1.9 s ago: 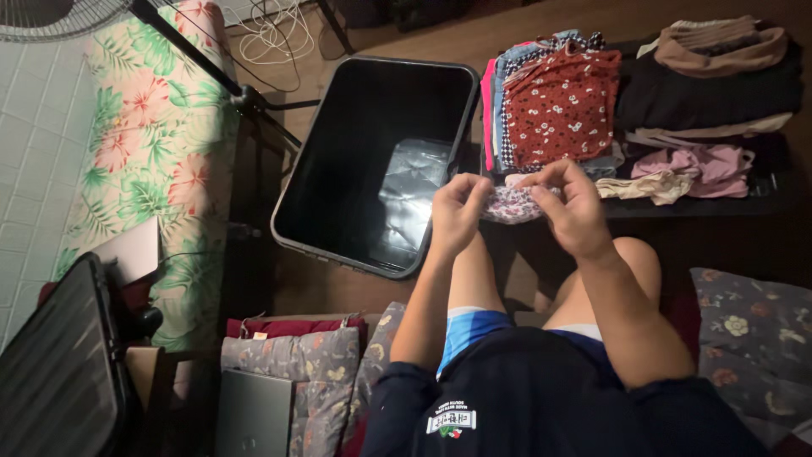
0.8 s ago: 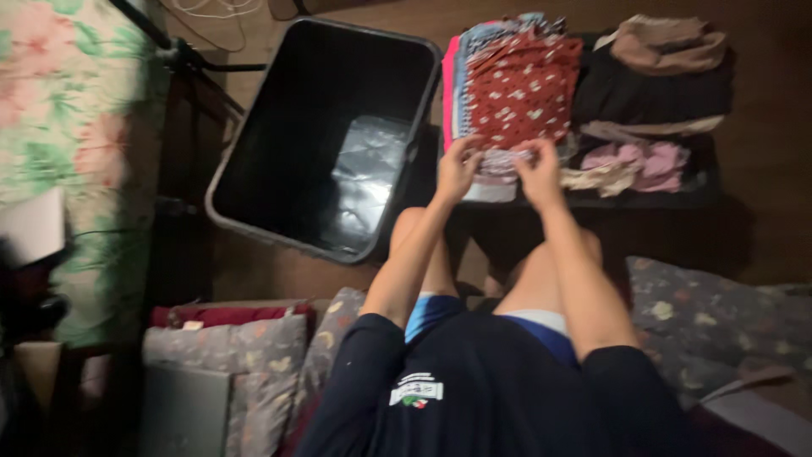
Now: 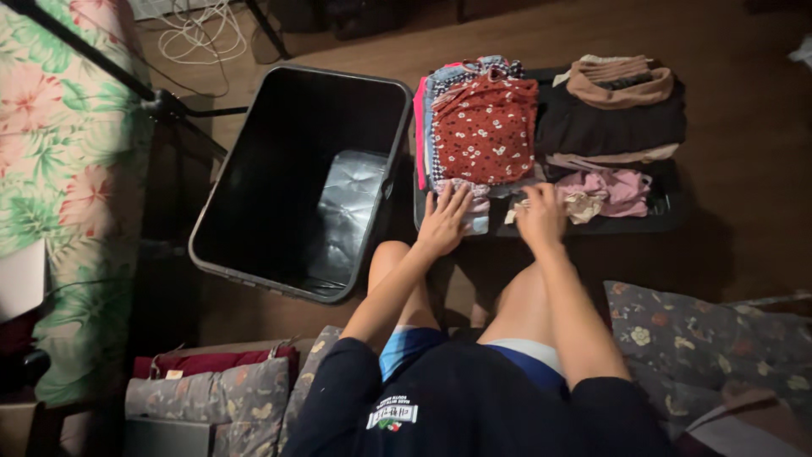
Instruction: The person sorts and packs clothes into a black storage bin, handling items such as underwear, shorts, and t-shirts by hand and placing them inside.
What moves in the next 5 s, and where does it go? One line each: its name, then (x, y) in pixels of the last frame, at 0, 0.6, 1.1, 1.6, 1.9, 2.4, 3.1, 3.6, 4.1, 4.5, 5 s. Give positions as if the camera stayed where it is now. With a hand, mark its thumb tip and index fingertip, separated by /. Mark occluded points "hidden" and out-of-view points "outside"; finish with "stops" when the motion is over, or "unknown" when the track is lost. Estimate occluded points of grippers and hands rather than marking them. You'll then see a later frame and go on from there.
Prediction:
cream shorts: (574, 207) (595, 114) (499, 134) (395, 147) (369, 185) (358, 152) (384, 186) (419, 59) (421, 181) (417, 152) (395, 181)
left hand: (468, 227)/(469, 193) (485, 200)/(487, 165) (476, 171)/(470, 123) (363, 124)/(358, 97) (385, 145)/(410, 111) (313, 124)/(309, 111) (358, 145)/(363, 134) (252, 122)/(264, 108) (290, 156)/(302, 151) (257, 49)/(276, 52) (383, 64)/(406, 68)
right hand: (519, 209)/(523, 190) (604, 128)/(614, 126) (536, 133)/(539, 116) (499, 138)/(505, 121) (407, 142)/(402, 103) (443, 114)/(459, 107) (370, 156)/(358, 130) (572, 72)/(562, 58) (560, 127)/(546, 123) (574, 8)/(539, 3) (449, 158)/(468, 40)

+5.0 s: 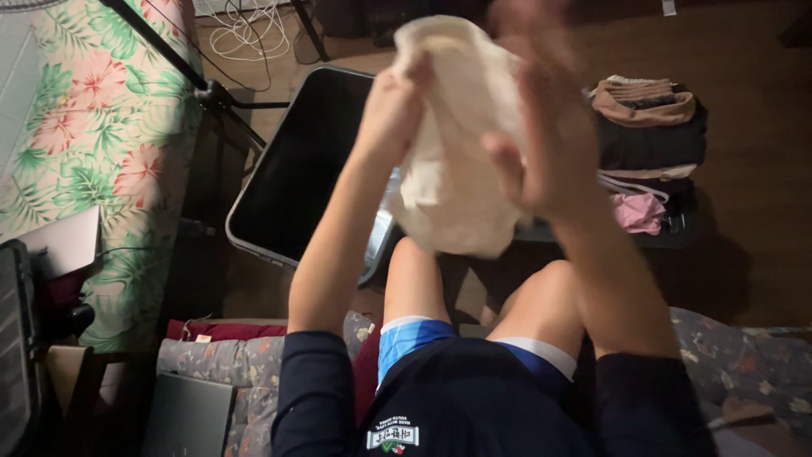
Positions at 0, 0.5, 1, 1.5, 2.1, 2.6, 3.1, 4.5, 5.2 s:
cream shorts: (454, 140) (449, 116) (421, 148) (463, 181) (479, 198) (512, 170) (495, 197) (573, 171) (632, 119)
left hand: (437, 57)/(455, 63) (421, 63)/(440, 69) (428, 89)/(441, 92) (423, 146)/(434, 133) (447, 133)/(457, 131) (465, 144)/(473, 118) (453, 187)/(456, 143) (512, 138)/(531, 120) (568, 114)/(594, 94)
right hand: (491, 138)/(520, 36) (448, 185)/(433, 166) (470, 173)/(498, 104) (504, 159)/(507, 130) (520, 183)/(523, 135) (552, 169)/(554, 158) (537, 197)/(547, 160) (639, 158)/(639, 146) (712, 125)/(720, 108)

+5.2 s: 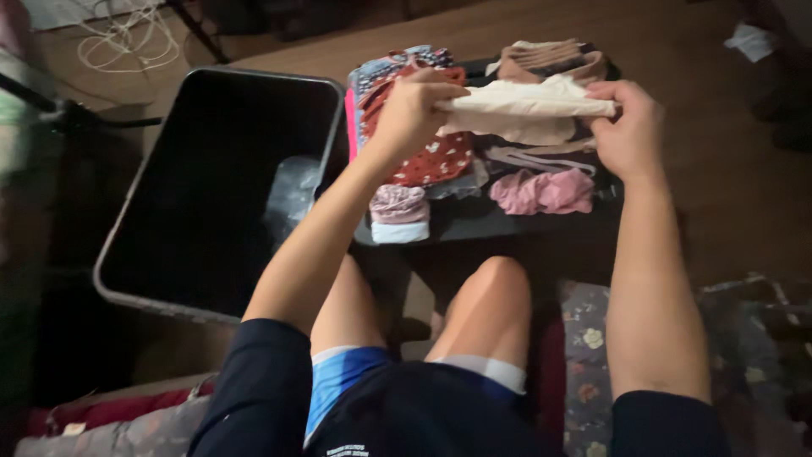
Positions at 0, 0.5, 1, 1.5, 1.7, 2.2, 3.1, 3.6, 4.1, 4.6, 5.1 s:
cream shorts: (527, 110) (572, 80) (557, 100) (568, 101) stops
plain pink underwear: (542, 192) (542, 192) (542, 192) (542, 192) (542, 192) (553, 182) (312, 286) (279, 287) (278, 251) (290, 221) (282, 247)
left hand: (442, 116)/(463, 91) (522, 119)/(541, 106) (551, 127)/(565, 94) (561, 127)/(553, 76) (543, 119)/(549, 66) (495, 214)/(504, 184) (296, 319)/(303, 299) (90, 344)/(127, 320) (94, 268)/(54, 273) (238, 181)/(223, 180) (133, 229)/(143, 209)
right hand: (589, 113)/(593, 94) (640, 115)/(636, 100) (565, 118)/(572, 76) (663, 123)/(689, 110) (610, 199)/(622, 191) (590, 148)/(598, 144) (271, 249)/(247, 214) (334, 280)/(338, 274) (385, 242)/(361, 218) (300, 230)/(283, 200) (364, 331)/(337, 327)

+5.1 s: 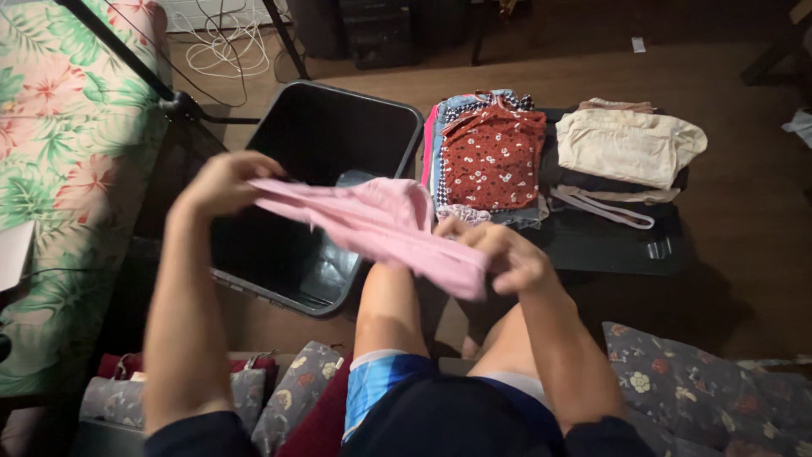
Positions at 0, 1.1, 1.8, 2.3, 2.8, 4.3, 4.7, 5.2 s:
plain pink underwear: (381, 228) (381, 227) (395, 333) (389, 341) (387, 317) (370, 268) (379, 276) (401, 302)
left hand: (267, 191)/(277, 176) (309, 206)/(314, 204) (306, 329)/(304, 341) (314, 349)/(319, 366) (320, 266)/(319, 259) (368, 290)/(388, 271) (333, 261)/(334, 253) (361, 342)/(370, 326)
right hand: (488, 291)/(463, 285) (457, 164)/(449, 172) (488, 288)/(466, 289) (461, 312)/(472, 317) (432, 258)/(436, 254) (382, 287)/(349, 242) (418, 277)/(417, 264) (441, 350)/(442, 341)

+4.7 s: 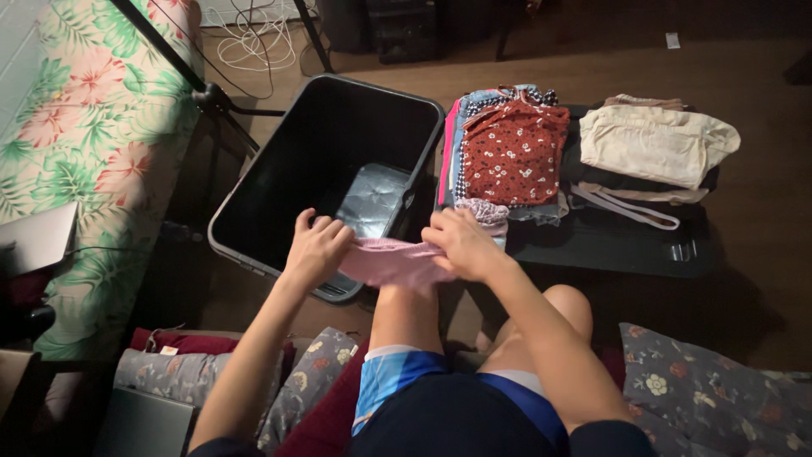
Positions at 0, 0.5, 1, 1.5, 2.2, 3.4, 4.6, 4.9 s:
plain pink underwear: (393, 263) (415, 290) (407, 287) (408, 285) (409, 283) (405, 280) (402, 304) (407, 308)
left hand: (349, 246)/(350, 239) (374, 329)/(383, 313) (353, 319)/(360, 310) (361, 304)/(365, 300) (375, 311)/(378, 297) (382, 296)/(390, 287) (377, 287)/(382, 282) (390, 286)/(387, 273)
right hand: (431, 265)/(431, 251) (453, 340)/(455, 332) (466, 323)/(462, 316) (453, 295)/(451, 290) (450, 309)/(443, 302) (437, 297)/(431, 293) (433, 299)/(421, 289) (443, 320)/(435, 309)

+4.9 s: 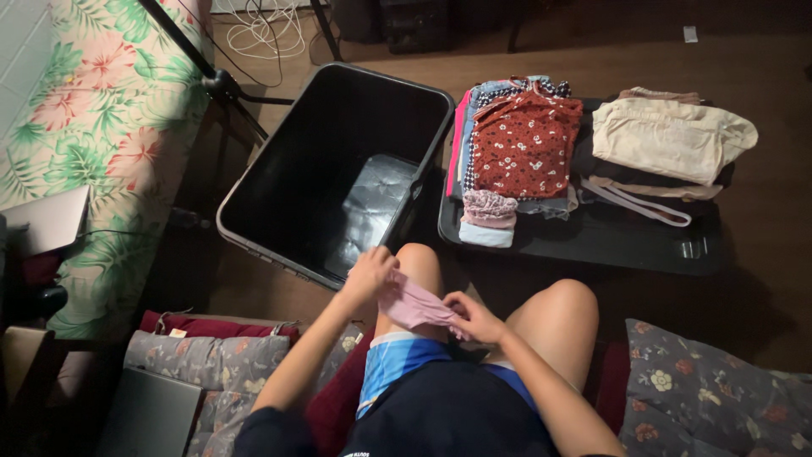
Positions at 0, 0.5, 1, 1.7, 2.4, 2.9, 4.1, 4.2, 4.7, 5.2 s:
plain pink underwear: (414, 305) (426, 299) (404, 295) (401, 294) (421, 303) (430, 294) (417, 284) (417, 283) (417, 288) (415, 290)
left hand: (397, 282)/(394, 269) (429, 325)/(437, 302) (423, 336)/(429, 320) (381, 274)/(378, 267) (418, 307)/(428, 296) (418, 293)/(428, 272) (407, 283)/(393, 255) (407, 285)/(402, 260) (404, 304)/(413, 287) (409, 304)/(415, 275)
right hand: (450, 318)/(442, 306) (462, 304)/(455, 300) (427, 301)/(427, 291) (418, 299)/(403, 285) (443, 273)/(439, 270) (429, 296)/(432, 280) (426, 289)/(435, 269) (425, 290)/(430, 270) (423, 290)/(419, 280) (430, 293)/(423, 283)

